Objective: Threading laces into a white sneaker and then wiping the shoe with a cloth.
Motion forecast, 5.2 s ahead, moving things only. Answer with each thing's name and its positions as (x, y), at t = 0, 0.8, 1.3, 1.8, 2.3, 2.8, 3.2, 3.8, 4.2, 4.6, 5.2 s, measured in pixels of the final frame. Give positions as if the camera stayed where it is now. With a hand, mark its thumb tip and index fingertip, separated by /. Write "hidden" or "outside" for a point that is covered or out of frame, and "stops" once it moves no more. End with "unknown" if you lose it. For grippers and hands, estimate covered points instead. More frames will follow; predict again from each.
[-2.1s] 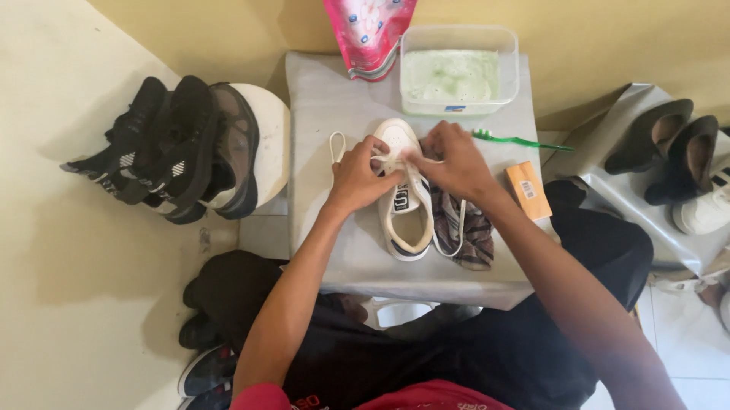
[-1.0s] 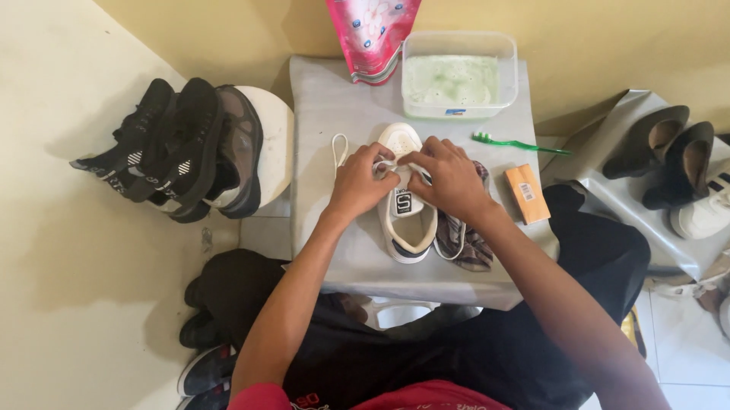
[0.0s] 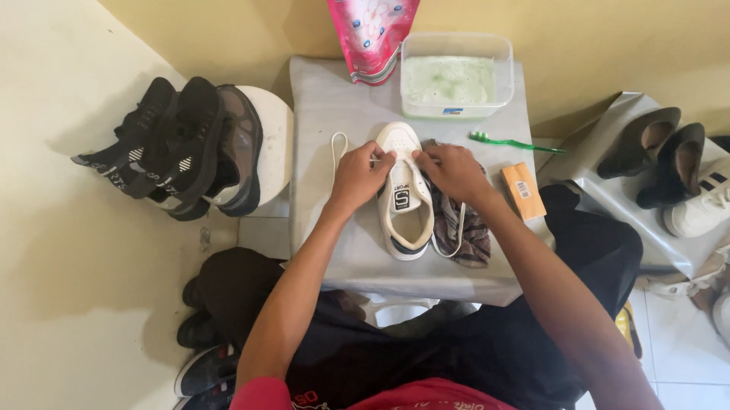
white shoelace: (399, 159) (399, 158) (398, 158) (409, 161) (474, 113) (442, 16) outside outside (494, 113) (430, 152) (417, 158)
left hand: (392, 157)/(385, 161) (381, 153)/(382, 162) (363, 139)/(367, 162) (365, 133)/(375, 147) outside outside outside outside outside (388, 141)/(383, 123) (402, 176)/(397, 171)
right hand: (413, 157)/(426, 168) (425, 149)/(426, 164) (454, 134)/(451, 148) (504, 92)/(490, 112) unknown

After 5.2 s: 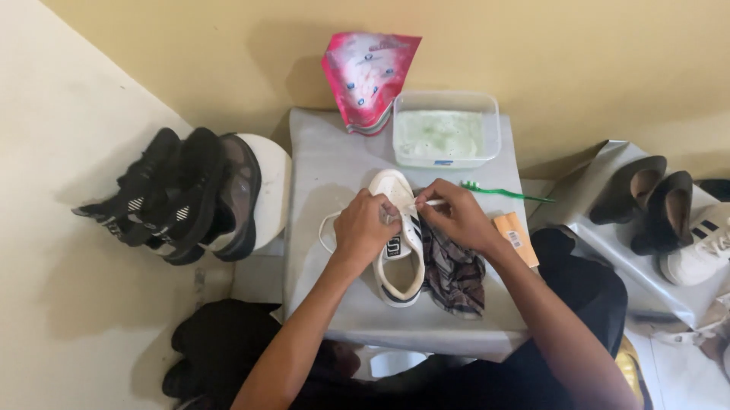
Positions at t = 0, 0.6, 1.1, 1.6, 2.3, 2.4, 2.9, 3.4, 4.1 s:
white shoelace: (413, 206) (388, 206) (387, 205) (385, 205) (392, 208) (395, 208) (396, 209) (411, 201) (368, 215)
left hand: (398, 223)/(394, 217) (385, 217)/(379, 203) (378, 216)/(375, 204) (380, 216)/(373, 202) (385, 204)/(382, 203) (378, 201)/(377, 201) (349, 196)/(346, 196) (396, 209)/(388, 223) (297, 188)/(289, 197)
right hand: (418, 207)/(418, 202) (400, 206)/(398, 201) (398, 211)/(401, 207) (393, 211)/(396, 207) (403, 198)/(396, 197) (407, 190)/(401, 187) (423, 191)/(415, 180) (464, 173)/(454, 164) (397, 240)/(416, 183)

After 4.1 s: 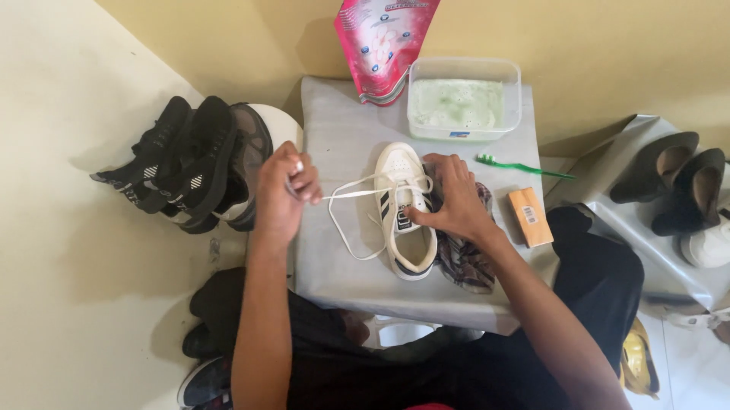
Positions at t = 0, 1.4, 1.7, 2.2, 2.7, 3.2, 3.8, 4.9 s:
white shoelace: (374, 191) (369, 196) (366, 204) (356, 204) (363, 171) (380, 170) (393, 154) (421, 176)
left hand: (302, 163)/(294, 172) (360, 188)/(354, 206) (363, 202)/(356, 210) (328, 197)/(320, 198) (340, 163)/(337, 156) (362, 171)/(358, 149) (351, 157)/(350, 157) (404, 194)/(404, 194)
right hand: (403, 218)/(423, 161) (413, 216)/(412, 177) (412, 214)/(409, 184) (414, 214)/(411, 184) (386, 213)/(383, 187) (455, 175)/(449, 186) (594, 118)/(595, 137) (435, 187)/(434, 178)

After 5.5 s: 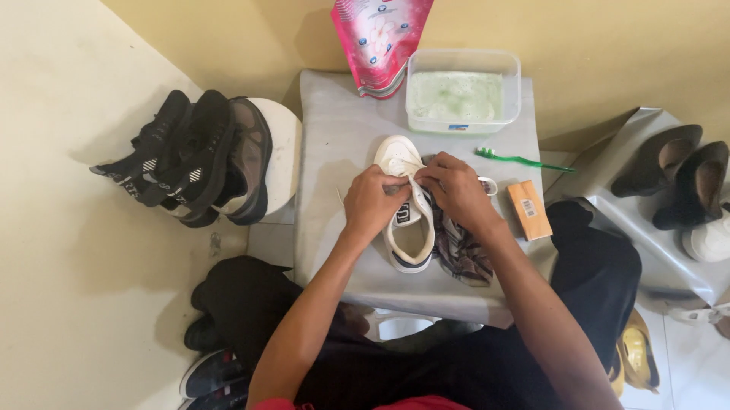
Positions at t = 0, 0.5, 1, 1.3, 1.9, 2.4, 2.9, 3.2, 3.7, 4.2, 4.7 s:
white sneaker with dark stripes: (406, 206) (406, 208) (401, 207) (401, 207) (403, 207) (400, 204) (401, 205) (395, 207) (394, 218) (397, 204) (397, 205)
white shoelace: (409, 175) (412, 177) (416, 176) (416, 178) (419, 179) (380, 169) (411, 174) (404, 174) (404, 185) (356, 178) (386, 187)
plaid cloth: (460, 245) (460, 245) (460, 245) (460, 245) (460, 245) (460, 245) (460, 245) (455, 226) (467, 208) (467, 208) (448, 217)
left hand: (410, 186)/(408, 180) (411, 183)/(409, 180) (397, 184)/(395, 182) (404, 181)/(398, 180) (404, 180)/(403, 181) (332, 155)/(330, 151) (395, 188)/(379, 182) (391, 181)/(382, 195) (391, 163)/(393, 184) (250, 135)/(263, 147) (395, 192)/(401, 184)
right hand: (419, 177)/(417, 177) (418, 182)/(414, 177) (402, 207)/(412, 162) (408, 204)/(418, 166) (412, 195)/(425, 163) (416, 192)/(428, 172) (430, 187)/(447, 176) (425, 194)/(457, 168) (396, 220)/(412, 208) (413, 191)/(429, 202) (433, 154)/(434, 146)

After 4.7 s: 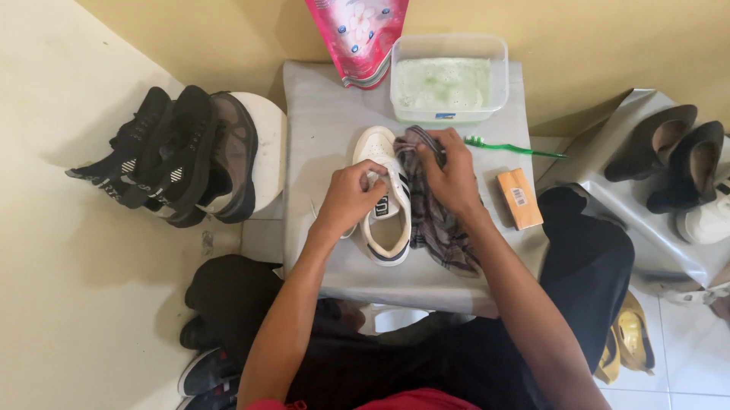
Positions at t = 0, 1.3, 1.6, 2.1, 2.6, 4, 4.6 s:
white shoelace: (372, 181) (347, 230) (352, 229) (349, 217) (346, 198) (411, 150) (411, 150)
plaid cloth: (436, 211) (442, 220) (445, 216) (438, 222) (454, 201) (488, 139) (501, 65)
left hand: (381, 187)/(387, 178) (379, 183)/(387, 174) (378, 184)/(388, 175) (359, 180)/(356, 178) (363, 184)/(358, 183) (473, 196)/(465, 140) (492, 20)/outside
right hand: (418, 146)/(419, 138) (405, 179)/(407, 165) (425, 157)/(431, 146) (407, 171)/(418, 160) (389, 197)/(400, 175) (513, 140)/(510, 111) (471, 135)/(491, 95)

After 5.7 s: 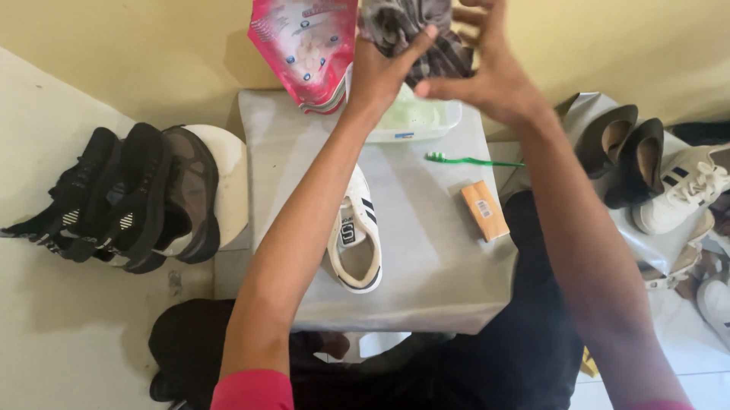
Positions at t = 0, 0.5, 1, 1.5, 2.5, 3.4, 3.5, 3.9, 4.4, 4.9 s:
plaid cloth: (413, 34) (419, 52) (413, 52) (408, 54) (414, 59) (418, 44) (417, 41) (414, 50) (414, 41) (409, 42)
left hand: (433, 26)/outside (396, 20)/(435, 26) (395, 65)/(400, 55) (384, 42)/(393, 47) (419, 95)/(411, 73) (392, 23)/(398, 26) (392, 24)/(398, 21) (387, 36)/(393, 34) (400, 17)/(401, 17) (394, 20)/(397, 20)
right hand: (422, 80)/outside (438, 47)/(434, 37) (424, 49)/(426, 45) (406, 79)/(421, 71) (424, 38)/(428, 36) (401, 75)/(434, 63) (401, 73)/(433, 63) (399, 78)/(424, 78) (404, 64)/(427, 70) (402, 64)/(418, 72)

